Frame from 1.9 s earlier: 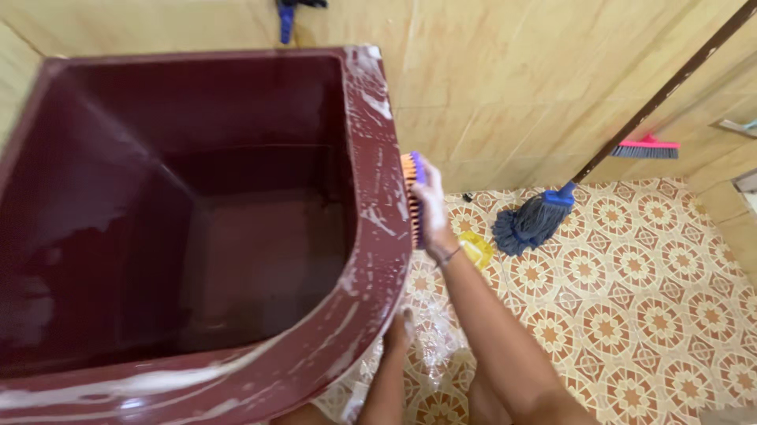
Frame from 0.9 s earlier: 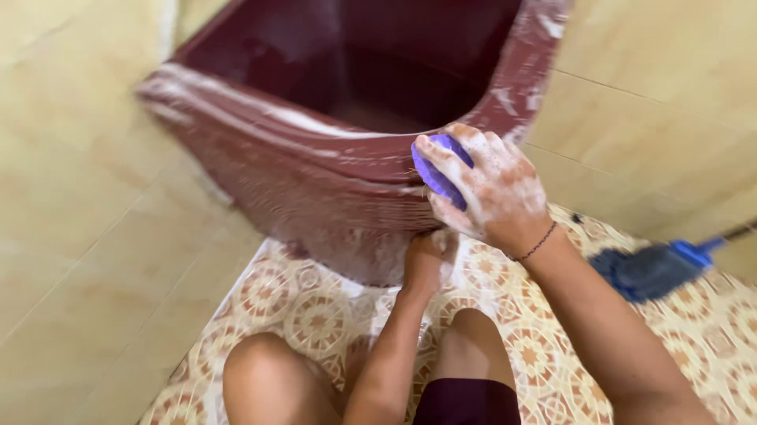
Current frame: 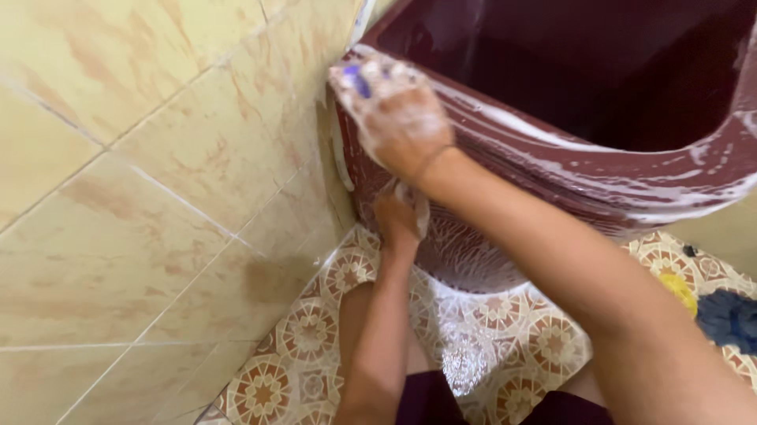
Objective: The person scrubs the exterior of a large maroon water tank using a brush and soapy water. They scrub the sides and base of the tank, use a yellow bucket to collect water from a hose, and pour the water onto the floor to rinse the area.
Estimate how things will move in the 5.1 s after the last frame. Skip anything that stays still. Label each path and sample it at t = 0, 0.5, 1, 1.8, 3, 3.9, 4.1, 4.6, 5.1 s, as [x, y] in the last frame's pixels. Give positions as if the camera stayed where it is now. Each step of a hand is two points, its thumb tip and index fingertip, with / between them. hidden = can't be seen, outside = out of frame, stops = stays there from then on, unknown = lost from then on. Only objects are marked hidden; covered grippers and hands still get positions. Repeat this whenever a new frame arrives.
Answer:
purple scrub brush with orange bristles: [364, 85] [548, 189] outside outside stops
yellow and green sponge: hidden hidden hidden hidden [584, 208] [682, 194] [670, 130] [728, 166] [707, 69]
left hand: [422, 183]/[418, 186] [532, 235]/[527, 224] [720, 293]/[714, 281] [583, 330]/[581, 307] [584, 325]/[589, 315] [574, 302]/[582, 298] [596, 315]/[604, 302] [624, 305]/[630, 294] [607, 325]/[616, 312]
right hand: [373, 107]/[340, 67] [529, 218]/[524, 162] outside [716, 337]/[732, 326] [607, 206]/[621, 185] [674, 208]/[693, 173] [662, 139]/[671, 119] [728, 167]/[746, 132] [713, 103]/[712, 81]

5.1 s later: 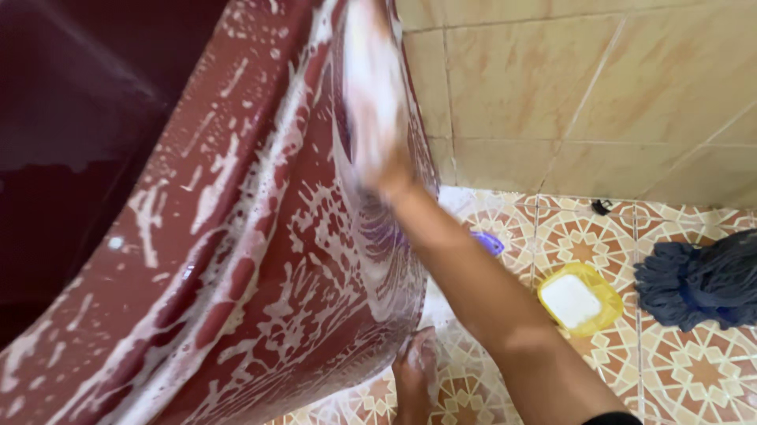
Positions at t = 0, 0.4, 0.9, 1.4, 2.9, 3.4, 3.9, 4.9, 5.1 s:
purple scrub brush with orange bristles: [483, 243] [483, 243] [483, 243] [483, 243] [483, 243] [483, 243] [483, 243] [462, 256] [451, 278]
small yellow plastic bucket: [577, 300] [577, 300] [577, 300] [577, 300] [584, 283] [536, 233] [489, 237] [563, 284] [563, 284]
yellow and green sponge: [361, 71] [415, 210] [406, 256] [431, 291] [455, 295] [468, 294] [480, 279] [449, 395] [420, 405]
left hand: [426, 349]/[432, 333] [427, 352]/[433, 334] [428, 364]/[430, 350] [430, 364]/[432, 347] [463, 285]/[462, 294] [459, 268]/[466, 272] [452, 252]/[477, 245] [457, 402]/[455, 359] [428, 421]/[417, 377]
right hand: [386, 106]/[379, 80] [411, 197]/[412, 177] [404, 269]/[405, 227] [430, 284]/[430, 272] [616, 289]/[625, 290] [561, 248]/[570, 244] [509, 264]/[519, 256] [462, 263]/[458, 239] [455, 292]/[434, 264]

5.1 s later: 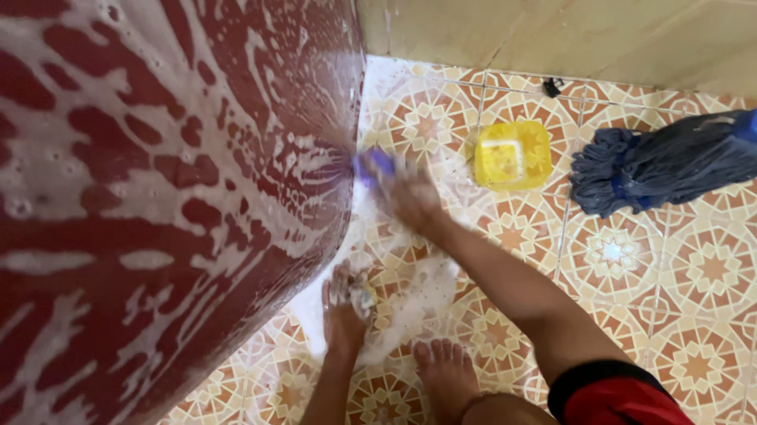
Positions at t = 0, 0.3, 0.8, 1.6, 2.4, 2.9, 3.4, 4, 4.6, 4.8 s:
purple scrub brush with orange bristles: [376, 166] [392, 163] [360, 183] [242, 314] [433, 192] [499, 159] [397, 48] [284, 300] [57, 307] [65, 350]
yellow and green sponge: [361, 295] [355, 296] [345, 305] [219, 330] [473, 151] [535, 133] [535, 133] [535, 133] hidden hidden
left hand: [371, 307]/[357, 270] [364, 310]/[350, 273] [355, 306]/[330, 281] [229, 318]/[221, 309] [440, 178]/[427, 152] [448, 213]/[440, 186] [403, 262]/[380, 236] [284, 291]/[262, 272] [183, 346]/[156, 334] [184, 348]/[157, 339]
right hand: [388, 181]/[362, 152] [371, 191]/[372, 149] [379, 199]/[352, 173] [277, 310]/[253, 293] [480, 163]/[483, 144] [478, 196]/[473, 158] [394, 75]/[392, 40] [317, 295]/[305, 267] [90, 297]/[79, 274] [116, 329]/[97, 304]

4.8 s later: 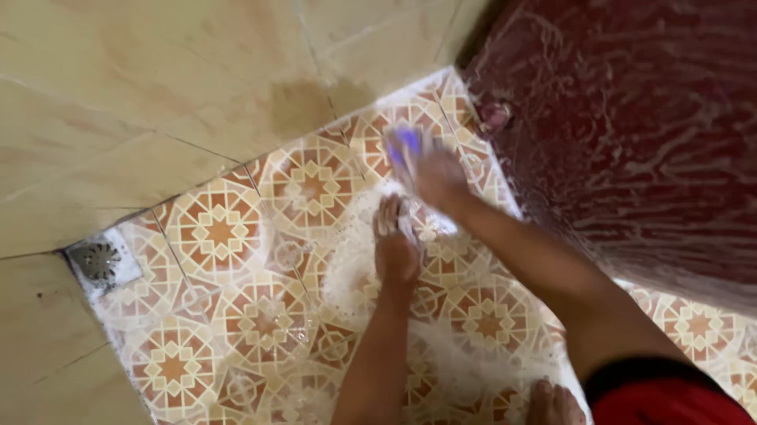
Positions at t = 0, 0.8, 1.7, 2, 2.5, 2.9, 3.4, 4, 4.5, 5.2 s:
purple scrub brush with orange bristles: [405, 146] [309, 220] [59, 338] [112, 360] [142, 292] [133, 244] [395, 123] [372, 185] [199, 348] outside
left hand: [413, 229]/[402, 201] [308, 292]/[288, 289] [186, 378]/[158, 384] [184, 375]/[158, 380] [168, 374]/[145, 379] [180, 369]/[158, 370] [312, 259]/[303, 267] [311, 265]/[300, 261] [199, 406]/[170, 398] outside
right hand: [394, 162]/[400, 127] [310, 243]/[308, 211] [69, 366]/[48, 350] [110, 351]/[69, 352] [148, 323]/[130, 303] [139, 261]/[111, 250] [384, 134]/[395, 103] [356, 202]/[354, 172] [220, 351]/[198, 341] outside

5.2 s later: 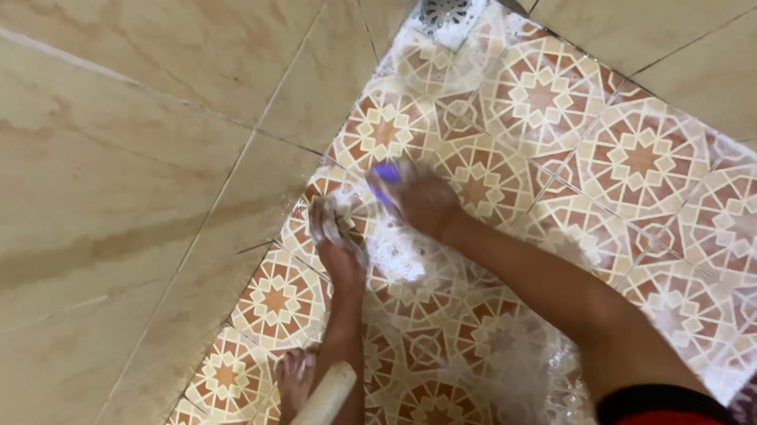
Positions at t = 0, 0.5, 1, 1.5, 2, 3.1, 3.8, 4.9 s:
purple scrub brush with orange bristles: [386, 181] [385, 154] [595, 150] [620, 251] [667, 303] outside [686, 370] outside
left hand: [342, 225]/[327, 207] [350, 240]/[340, 218] [412, 241]/[401, 216] [492, 258]/[488, 230] [605, 298]/[620, 270] [647, 372]/[679, 367] [622, 310]/[621, 306] [677, 350]/[699, 334]
right hand: [400, 196]/[376, 172] [388, 170]/[380, 143] [550, 170]/[564, 145] [595, 273]/[614, 251] [619, 298]/[653, 282] outside [637, 357]/[661, 344] outside

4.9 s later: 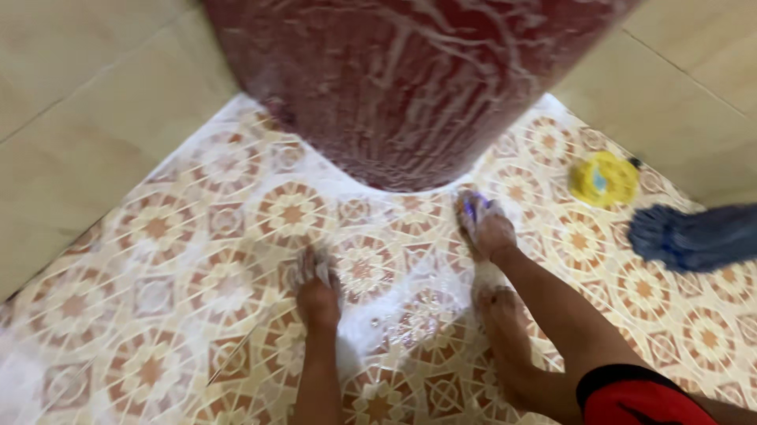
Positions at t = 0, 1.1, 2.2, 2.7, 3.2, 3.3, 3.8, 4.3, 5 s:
purple scrub brush with orange bristles: [475, 210] [509, 203] [509, 203] [509, 203] [509, 203] [509, 203] [509, 203] hidden hidden
small yellow plastic bucket: [604, 179] [604, 179] [604, 179] [604, 179] [579, 187] [560, 189] [339, 275] outside outside
yellow and green sponge: [598, 181] [591, 196] outside [611, 14] [611, 14] [611, 14] hidden hidden hidden
left hand: [333, 273]/[321, 256] [437, 233]/[437, 220] [404, 241]/[404, 229] [403, 251]/[400, 235] [381, 267]/[380, 250] [368, 269]/[364, 254] [290, 311]/[294, 295] outside outside
right hand: [459, 219]/[472, 205] [586, 203]/[591, 187] outside [616, 128]/[634, 120] [594, 184]/[599, 179] [578, 186]/[577, 179] [355, 241]/[344, 228] outside/[159, 417] outside

